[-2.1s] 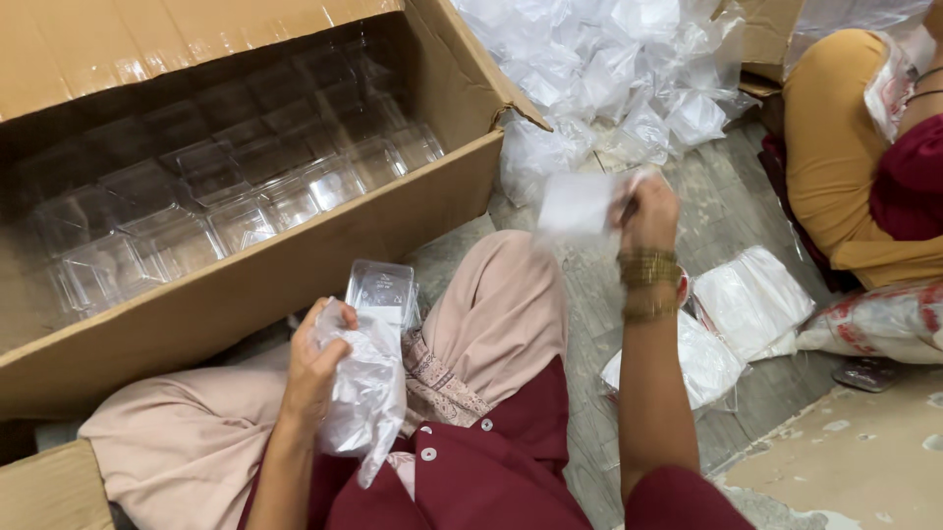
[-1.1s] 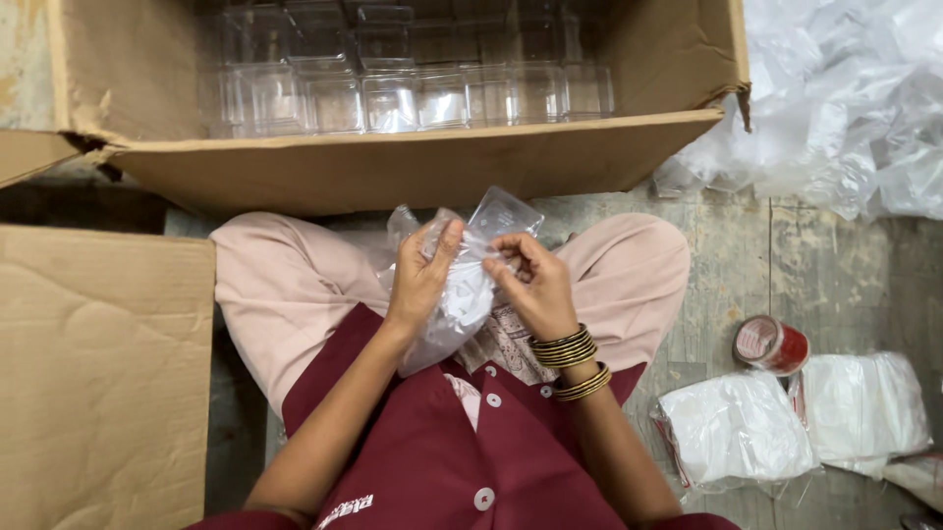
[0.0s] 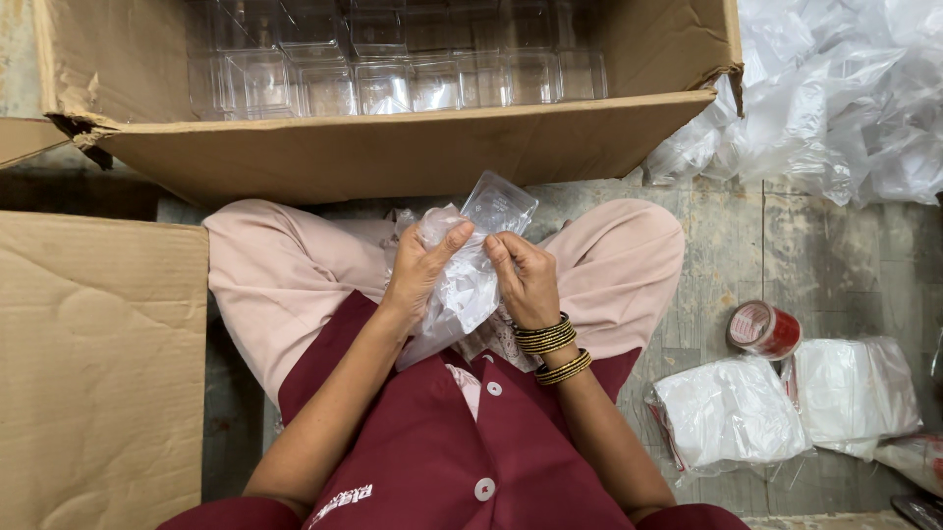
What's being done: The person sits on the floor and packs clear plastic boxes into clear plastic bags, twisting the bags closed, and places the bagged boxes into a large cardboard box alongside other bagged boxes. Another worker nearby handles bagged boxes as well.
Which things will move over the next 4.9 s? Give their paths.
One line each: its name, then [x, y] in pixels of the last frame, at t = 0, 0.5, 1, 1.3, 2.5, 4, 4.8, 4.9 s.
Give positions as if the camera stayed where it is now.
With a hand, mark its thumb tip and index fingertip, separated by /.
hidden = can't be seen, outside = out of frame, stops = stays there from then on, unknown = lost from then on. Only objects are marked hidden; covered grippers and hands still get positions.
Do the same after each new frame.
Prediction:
bunch of clear plastic bags: [454, 287] [454, 285] [385, 249] [388, 245] [425, 235] [466, 268] [465, 277] [470, 278]
clear plastic box: [498, 206] [498, 206] [503, 224] [493, 235] [467, 266] hidden hidden hidden
clear plastic bag: hidden [527, 256] [498, 261] [482, 263] [449, 293] hidden hidden hidden
left hand: [466, 231]/[466, 228] [470, 260]/[485, 254] [481, 218]/[469, 171] [478, 204]/[468, 169] [471, 225]/[467, 228] [445, 210]/[461, 222] [470, 229]/[464, 229] [467, 226]/[467, 230]
right hand: [489, 238]/[489, 250] [554, 226]/[544, 228] [535, 214]/[528, 192] [533, 226]/[528, 212] [503, 259]/[493, 258] [492, 223]/[492, 234] [483, 239]/[485, 236] [501, 228]/[500, 230]

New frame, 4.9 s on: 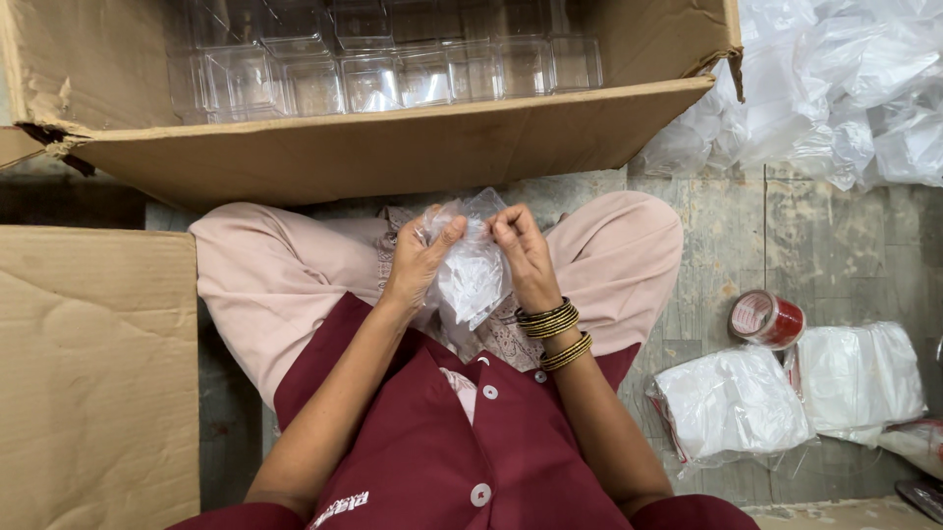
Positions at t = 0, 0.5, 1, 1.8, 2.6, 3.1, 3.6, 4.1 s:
bunch of clear plastic bags: [466, 277] [450, 290] [392, 254] [432, 288] [419, 302] [351, 281] [396, 260] [398, 269]
clear plastic box: [485, 208] [485, 208] [492, 228] [467, 256] [682, 212] hidden hidden hidden
clear plastic bag: hidden hidden [488, 257] [462, 281] [674, 214] hidden hidden hidden
left hand: [461, 224]/[461, 227] [454, 235]/[458, 240] [471, 234]/[464, 198] [454, 215]/[457, 214] [433, 231]/[434, 248] [366, 226]/[374, 235] [412, 212]/[417, 201] [416, 197]/[409, 172]
right hand: [496, 225]/[495, 226] [495, 230]/[488, 244] [527, 234]/[531, 202] [497, 234]/[489, 219] [771, 209]/[763, 214] outside outside [390, 155]/[367, 107]

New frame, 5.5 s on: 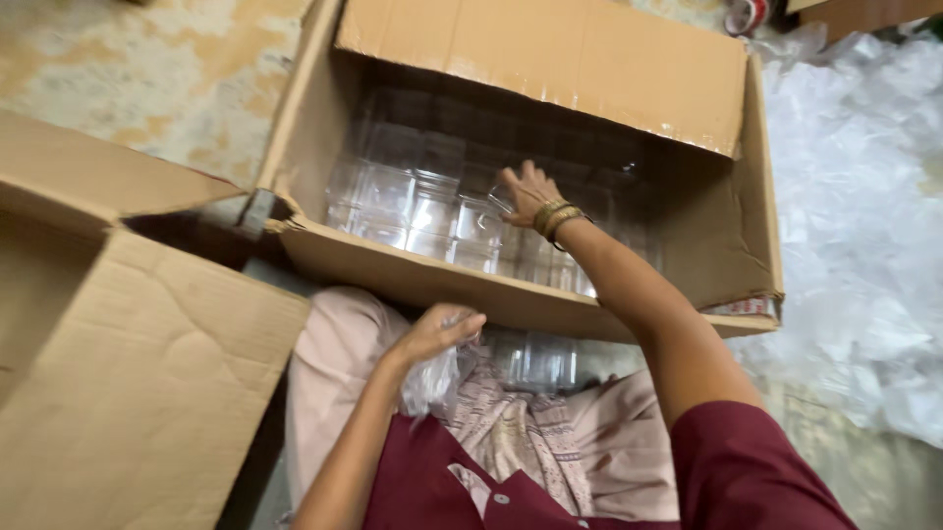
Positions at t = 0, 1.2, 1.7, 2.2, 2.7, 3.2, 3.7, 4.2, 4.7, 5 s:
bunch of clear plastic bags: [435, 375] [446, 412] [455, 411] [454, 419] [474, 468] [485, 461] [459, 411] [476, 414] [471, 420] [484, 405]
clear plastic box: [508, 199] [494, 352] [502, 358] [502, 369] [545, 419] [570, 410] [536, 377] [544, 385] [534, 377] [536, 367]
left hand: [484, 319]/[475, 338] [462, 356]/[489, 343] [480, 359]/[491, 335] [487, 371]/[495, 348] [513, 402]/[506, 372] [539, 405]/[527, 369] [496, 382]/[500, 366] [519, 404]/[537, 359] [514, 406]/[521, 357] [507, 379]/[519, 339]
right hand: [498, 221]/[492, 170] [499, 388]/[531, 353] [490, 376]/[524, 339] [485, 394]/[517, 330] [528, 449]/[556, 375] [547, 438]/[587, 366] [549, 411]/[555, 363] [552, 426]/[560, 364] [538, 389]/[545, 339] [465, 171]/[475, 156]

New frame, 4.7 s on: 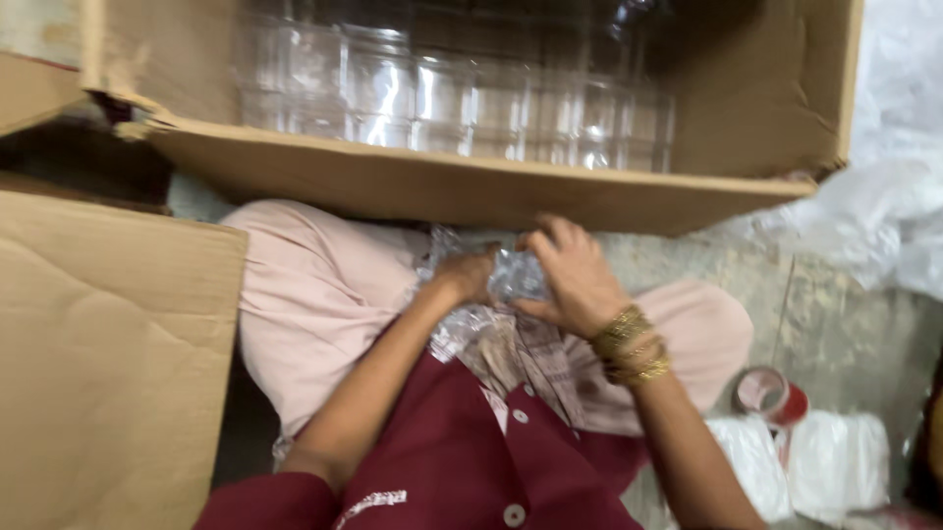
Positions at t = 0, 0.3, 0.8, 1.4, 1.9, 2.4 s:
bunch of clear plastic bags: [457, 317] [469, 299] [481, 324] [488, 322] [477, 311] [448, 288]
clear plastic box: hidden hidden [401, 14] [325, 69] [308, 27] [587, 270]
left hand: [500, 300]/[506, 247] [492, 272]/[504, 226] [513, 244]/[510, 232] [517, 241]/[513, 219] [506, 240]/[517, 219] [474, 258]/[480, 239]
right hand: [518, 292]/[523, 238] [394, 15]/outside [374, 8]/[425, 6] [297, 63]/[363, 30] [276, 59]/outside [618, 274]/[626, 221]

